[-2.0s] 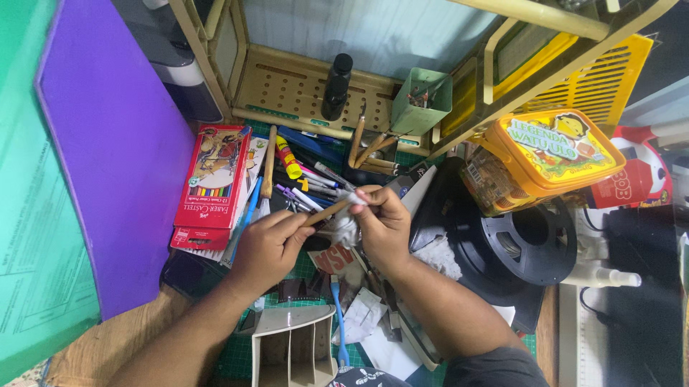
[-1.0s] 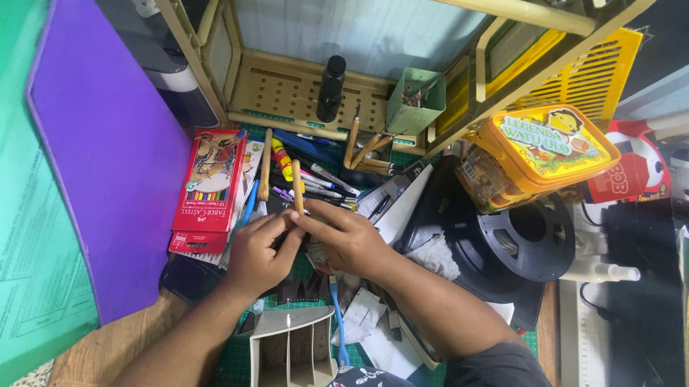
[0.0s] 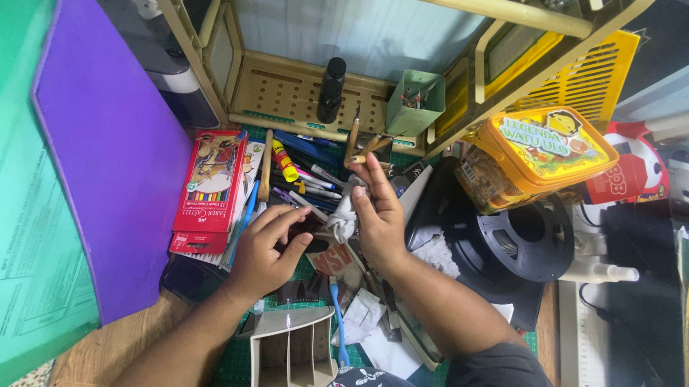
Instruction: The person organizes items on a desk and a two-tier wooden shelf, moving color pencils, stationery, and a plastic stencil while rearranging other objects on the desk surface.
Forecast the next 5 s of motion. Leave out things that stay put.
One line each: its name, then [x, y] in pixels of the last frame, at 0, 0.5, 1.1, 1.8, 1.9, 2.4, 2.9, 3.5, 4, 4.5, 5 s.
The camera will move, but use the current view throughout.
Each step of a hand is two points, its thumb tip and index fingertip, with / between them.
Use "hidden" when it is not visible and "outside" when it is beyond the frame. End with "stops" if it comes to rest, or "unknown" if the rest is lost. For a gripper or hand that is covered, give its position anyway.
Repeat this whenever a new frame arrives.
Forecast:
crumpled white wipe: [343, 217] [350, 206] [355, 228] [399, 172] [411, 169] [438, 157] [432, 167] [370, 212] [365, 218] [360, 224] [320, 228]
wooden-handled carving tool: [360, 160] [379, 148] [395, 156] [397, 153] [416, 138] [439, 141] [376, 164] stops
wooden-handled carving tool: hidden hidden hidden hidden hidden hidden hidden hidden hidden [328, 234] [291, 222]
left hand: [312, 237]/[309, 207] [311, 236]/[309, 210] [312, 234]/[308, 211] [311, 236]/[310, 217] [312, 235]/[311, 216] [313, 236]/[312, 221] [314, 235]/[312, 221] [322, 244]/[319, 235] [326, 247]/[324, 237] [330, 254]/[330, 245] [306, 240]/[302, 230]
right hand: [356, 192]/[371, 154] [366, 190]/[390, 153] [373, 204]/[362, 198] [395, 182]/[405, 160] [406, 165]/[411, 151] [427, 149]/[430, 131] [412, 151]/[425, 127] [363, 237]/[367, 225] [356, 270]/[369, 268] [358, 212]/[368, 189] [321, 252]/[322, 225]

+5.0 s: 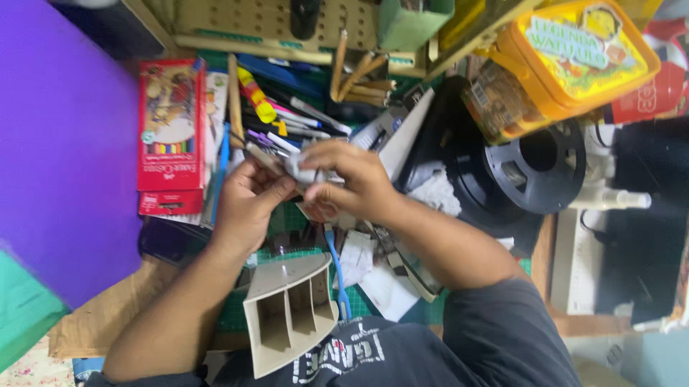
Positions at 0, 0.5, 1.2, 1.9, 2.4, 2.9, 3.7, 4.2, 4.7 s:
crumpled white wipe: [304, 169] [303, 163] [302, 157] [296, 152] [294, 167] [309, 170] [320, 160] [309, 147] [292, 158]
wooden-handled carving tool: [269, 162] [295, 175] [293, 169] [290, 163] [296, 153] [292, 139] [308, 149] stops
left hand: [289, 181]/[284, 170] [287, 180]/[296, 164] [288, 187]/[297, 178] [294, 185]/[296, 174] [311, 224]/[287, 197] [294, 185]/[278, 174] [301, 190]/[302, 176] [301, 187]/[300, 178] [299, 182]/[303, 190]
right hand: [307, 196]/[306, 165] [312, 175]/[317, 149] [320, 179]/[299, 162] [295, 215]/[286, 161] [297, 214]/[289, 170] [312, 187]/[313, 180] [324, 180]/[343, 157] [324, 165]/[310, 136] [314, 189]/[289, 164]

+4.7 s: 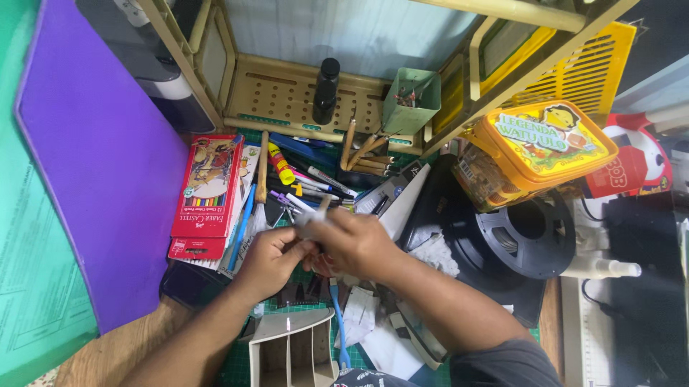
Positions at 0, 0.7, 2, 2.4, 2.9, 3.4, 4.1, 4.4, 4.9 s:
crumpled white wipe: [310, 220] [320, 231] [330, 215] [330, 220] [299, 226] [315, 224] [322, 212] [328, 217] [299, 222]
wooden-handled carving tool: [322, 213] [322, 219] [322, 240] [318, 229] [313, 214] [326, 216] [320, 207] [317, 203] [313, 198]
left hand: [314, 243]/[317, 250] [315, 255]/[321, 260] [321, 256]/[331, 260] [316, 253]/[327, 250] [304, 243]/[310, 233] [306, 243]/[320, 231] [317, 259]/[325, 241] [317, 256]/[329, 231] [308, 242]/[315, 230]
right hand: [327, 248]/[307, 225] [330, 263]/[304, 244] [336, 221]/[337, 207] [342, 226]/[342, 213] [322, 258]/[308, 234] [318, 256]/[310, 239] [325, 240]/[312, 223] [330, 231]/[330, 209] [325, 245]/[310, 228]

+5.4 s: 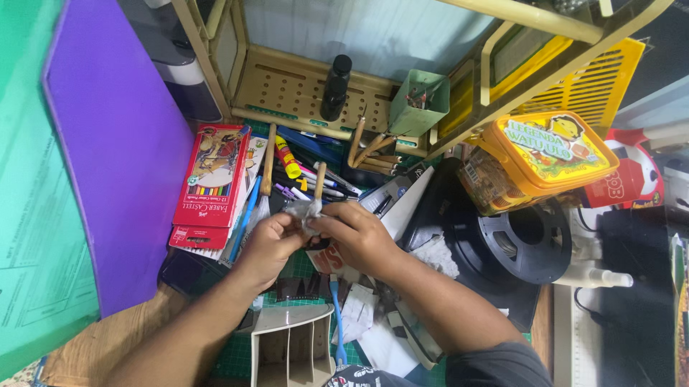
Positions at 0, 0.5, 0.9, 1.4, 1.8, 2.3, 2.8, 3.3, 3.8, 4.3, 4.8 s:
crumpled white wipe: [304, 212] [340, 193] [330, 202] [339, 201] [347, 195] [356, 193] [364, 190] [369, 203] [370, 206] [367, 207] [374, 206]
wooden-handled carving tool: [319, 188] [324, 220] [317, 187] [360, 181] [370, 179] [385, 168] [396, 164] [388, 159] [381, 175] [380, 169] [376, 173]
left hand: [310, 234]/[317, 223] [302, 232]/[313, 220] [290, 219]/[299, 207] [283, 213]/[306, 208] [283, 212]/[312, 206] [297, 223]/[317, 212] [307, 232]/[319, 211] [316, 242]/[325, 224] [333, 265]/[329, 233] [332, 268]/[326, 240] [324, 259]/[316, 239]
right hand: [327, 237]/[314, 221] [354, 209]/[349, 200] [344, 229]/[332, 208] [339, 211]/[346, 186] [363, 194]/[368, 166] [369, 192]/[397, 150] [368, 191]/[417, 150] [380, 182]/[386, 162] [374, 176]/[381, 168] [384, 172]/[385, 170] [383, 179]/[384, 174]

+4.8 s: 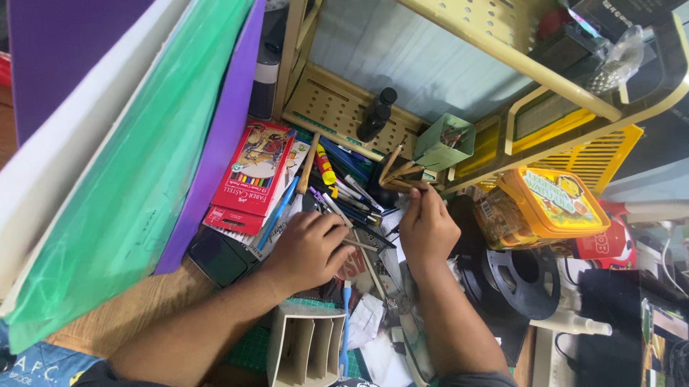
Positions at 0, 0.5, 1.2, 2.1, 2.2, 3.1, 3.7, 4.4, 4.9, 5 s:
crumpled white wipe: [407, 211] [414, 212] [400, 205] [391, 185] [364, 201] [400, 192] [383, 200] [379, 210] [370, 201] [378, 191]
wooden brush with white bristles: [306, 172] [306, 172] [314, 164] [354, 216] [355, 210] [353, 223] [357, 226] [350, 229] stops
left hand: [352, 252]/[347, 233] [315, 210]/[291, 183] [300, 189]/[294, 186] [344, 233]/[345, 224] [344, 231]/[344, 224] [347, 242]/[340, 245] [350, 233]/[357, 231] [337, 230]/[337, 254] [341, 229]/[350, 248] [340, 231]/[351, 243]
right hand: [416, 189]/[418, 185] [397, 202]/[409, 201] [383, 224]/[405, 224] [383, 206]/[382, 189] [363, 235]/[358, 211] [408, 199]/[411, 186] [386, 217]/[388, 204] [380, 220]/[384, 205] [372, 217]/[374, 202] [387, 213]/[385, 188]

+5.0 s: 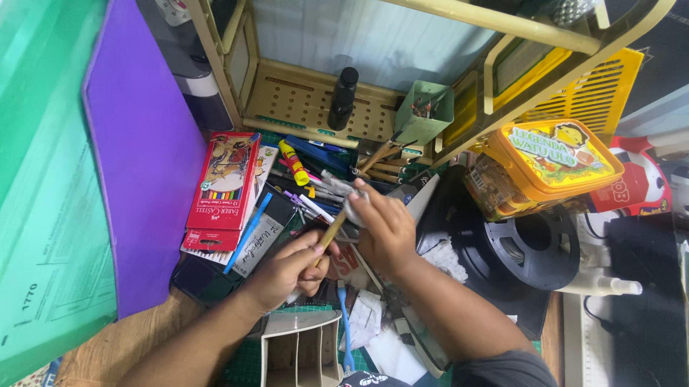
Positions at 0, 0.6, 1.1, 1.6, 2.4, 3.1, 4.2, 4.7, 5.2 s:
crumpled white wipe: [349, 198] [324, 215] [330, 197] [330, 196] [332, 188] [317, 215] [327, 219] [349, 248] [360, 222]
wooden brush with white bristles: [327, 236] [321, 228] [323, 232] [323, 231] [317, 225] [315, 220] [320, 220] [311, 215] [365, 218]
left hand: [318, 245]/[333, 255] [317, 241]/[331, 227] [317, 242]/[332, 235] [317, 243]/[332, 231] [311, 236]/[324, 227] [308, 234]/[323, 227] [311, 239]/[323, 232] [296, 226]/[299, 217] [306, 240]/[309, 231]
right hand: [365, 219]/[354, 195] [339, 250]/[324, 226] [345, 225]/[336, 200] [352, 224]/[343, 195] [348, 212]/[343, 189] [333, 235]/[324, 219] [336, 235]/[333, 216] [332, 257]/[347, 240] [344, 230]/[356, 213]

